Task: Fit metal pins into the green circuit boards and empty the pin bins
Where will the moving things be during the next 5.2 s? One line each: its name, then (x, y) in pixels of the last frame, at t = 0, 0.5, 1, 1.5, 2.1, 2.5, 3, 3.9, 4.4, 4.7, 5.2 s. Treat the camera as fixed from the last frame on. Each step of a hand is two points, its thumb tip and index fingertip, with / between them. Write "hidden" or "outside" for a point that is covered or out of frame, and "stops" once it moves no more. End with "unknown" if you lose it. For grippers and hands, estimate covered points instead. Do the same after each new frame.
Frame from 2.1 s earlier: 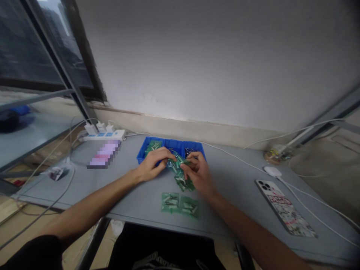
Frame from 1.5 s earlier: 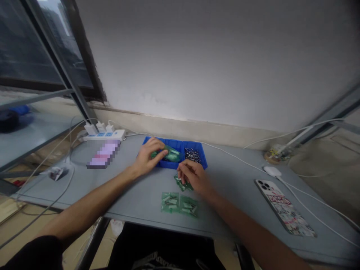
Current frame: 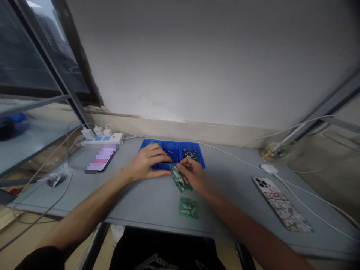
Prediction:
small green bag of pins: (177, 175) (175, 167) (175, 163) (176, 163) (169, 157) (151, 152) (152, 149) stops
small green bag of pins: (180, 182) (180, 182) (180, 182) (180, 182) (180, 182) (179, 179) (181, 179) (171, 184) (175, 165) (175, 170) (173, 162)
left hand: (169, 172)/(172, 162) (174, 168)/(172, 162) (174, 168)/(172, 152) (168, 164)/(177, 159) (164, 154)/(164, 155) (149, 140)/(148, 140) (159, 149)/(159, 151) (169, 189)/(167, 186) (167, 165)/(169, 164) (173, 174)/(175, 171) (175, 166)/(173, 158)
right hand: (176, 164)/(180, 168) (182, 165)/(179, 166) (177, 166)/(180, 168) (180, 164)/(185, 163) (177, 165)/(177, 172) (171, 184)/(177, 185) (180, 188)/(182, 176) (178, 184)/(172, 183) (178, 171)/(176, 165) (177, 172)/(177, 174) (183, 168)/(176, 164)

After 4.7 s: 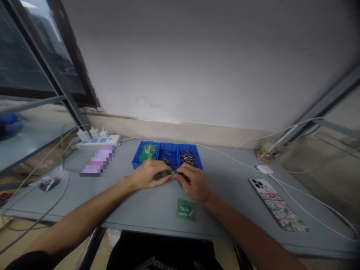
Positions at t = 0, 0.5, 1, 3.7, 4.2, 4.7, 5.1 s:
small green bag of pins: (172, 173) (170, 165) (173, 169) (174, 156) (175, 157) (166, 147) (165, 150)
left hand: (170, 177)/(173, 173) (172, 169)/(171, 160) (172, 174)/(171, 168) (164, 156)/(169, 150) (166, 159)/(168, 151) (161, 152)/(158, 153) (165, 153)/(154, 154)
right hand: (175, 174)/(175, 176) (180, 170)/(174, 166) (178, 169)/(177, 171) unknown

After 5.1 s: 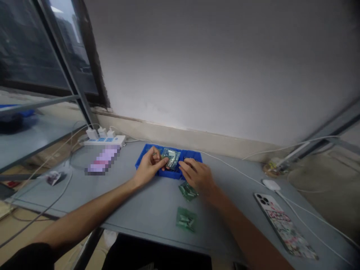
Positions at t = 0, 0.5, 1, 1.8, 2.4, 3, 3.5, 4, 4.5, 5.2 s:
small green bag of pins: (171, 158) (176, 166) (175, 166) (152, 158) (153, 155) stops
small green bag of pins: (188, 191) (188, 191) (188, 191) (186, 189) (183, 186) (176, 172) (174, 174) (175, 171) (171, 170) (174, 172)
left hand: (169, 159)/(158, 159) (168, 164)/(166, 167) (170, 168)/(168, 157) (153, 148)/(153, 146) (157, 155)/(161, 148) (172, 177)/(174, 172) (174, 175)/(172, 174) (174, 173)/(169, 173) (171, 171)/(168, 159) (172, 171)/(169, 168)
right hand: (184, 168)/(179, 163) (185, 167)/(181, 168) (179, 168)/(182, 165) (185, 202)/(197, 197) (188, 191)/(192, 196) (178, 177)/(178, 177) (178, 174)/(180, 180) (175, 176)/(178, 173) (179, 178)/(174, 173) (181, 174)/(179, 174)

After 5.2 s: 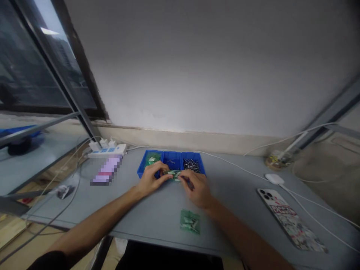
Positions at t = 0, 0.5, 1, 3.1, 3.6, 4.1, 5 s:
small green bag of pins: (174, 175) (175, 175) (173, 170) (151, 165) stops
small green bag of pins: (190, 221) (190, 221) (190, 221) (184, 229) (177, 225) (169, 207) (169, 176)
smartphone in patterned case: (290, 221) (290, 221) (290, 221) hidden hidden (310, 229) (310, 229)
left hand: (172, 176)/(169, 173) (168, 175)/(171, 175) (166, 170)/(166, 168) (187, 231)/(190, 230) (178, 226)/(182, 226) (170, 203)/(174, 203) (172, 169)/(173, 164)
right hand: (181, 178)/(178, 177) (184, 174)/(179, 174) (183, 175)/(186, 172) unknown

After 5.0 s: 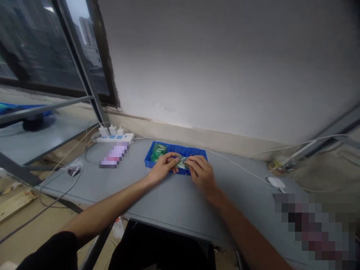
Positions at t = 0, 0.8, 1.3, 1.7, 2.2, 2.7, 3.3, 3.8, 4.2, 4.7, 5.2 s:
small green bag of pins: (182, 162) (161, 151) (166, 154) stops
blue plastic pin bin: (178, 156) (178, 156) (178, 158) (179, 160) (189, 176) (185, 182) (183, 186) (182, 184) (176, 181) (179, 180) (185, 174)
blue plastic pin bin: (197, 157) (197, 157) (199, 162) (211, 171) (229, 184) (227, 188) (226, 191) (224, 190) (215, 185) (208, 182) (207, 177)
left hand: (181, 158)/(181, 156) (159, 147)/(158, 144) (176, 147)/(179, 143) (179, 148)/(183, 146) (175, 162)/(181, 159) (176, 195)/(176, 163) (169, 197)/(171, 172) (169, 194)/(167, 166) (167, 188)/(165, 158) (182, 187)/(185, 158) (189, 179)/(192, 153)
right hand: (189, 165)/(183, 164) (200, 158)/(196, 156) (204, 156)/(206, 151) unknown

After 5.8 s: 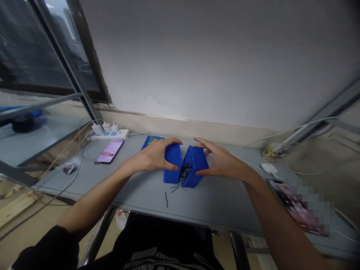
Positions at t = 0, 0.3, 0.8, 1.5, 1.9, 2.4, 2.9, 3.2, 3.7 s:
blue plastic pin bin: (173, 163) (170, 163) (169, 163) (164, 163) (163, 163) (161, 163) (157, 163) (154, 153) (174, 134)
blue plastic pin bin: (193, 166) (195, 166) (195, 166) (200, 167) (202, 165) (207, 164) (212, 164) (223, 158) (208, 142)
left hand: (179, 169)/(182, 144) (176, 168)/(179, 145) (177, 168)/(180, 146) (173, 169)/(177, 145) (170, 168)/(175, 145) (166, 168)/(172, 145) (162, 171)/(170, 146) (157, 157)/(162, 132) (180, 144)/(173, 131)
right hand: (197, 174)/(194, 138) (199, 173)/(195, 139) (197, 174)/(192, 139) (200, 173)/(194, 139) (202, 173)/(197, 138) (209, 171)/(202, 139) (214, 172)/(207, 140) (228, 163)/(226, 131) (209, 147)/(218, 142)

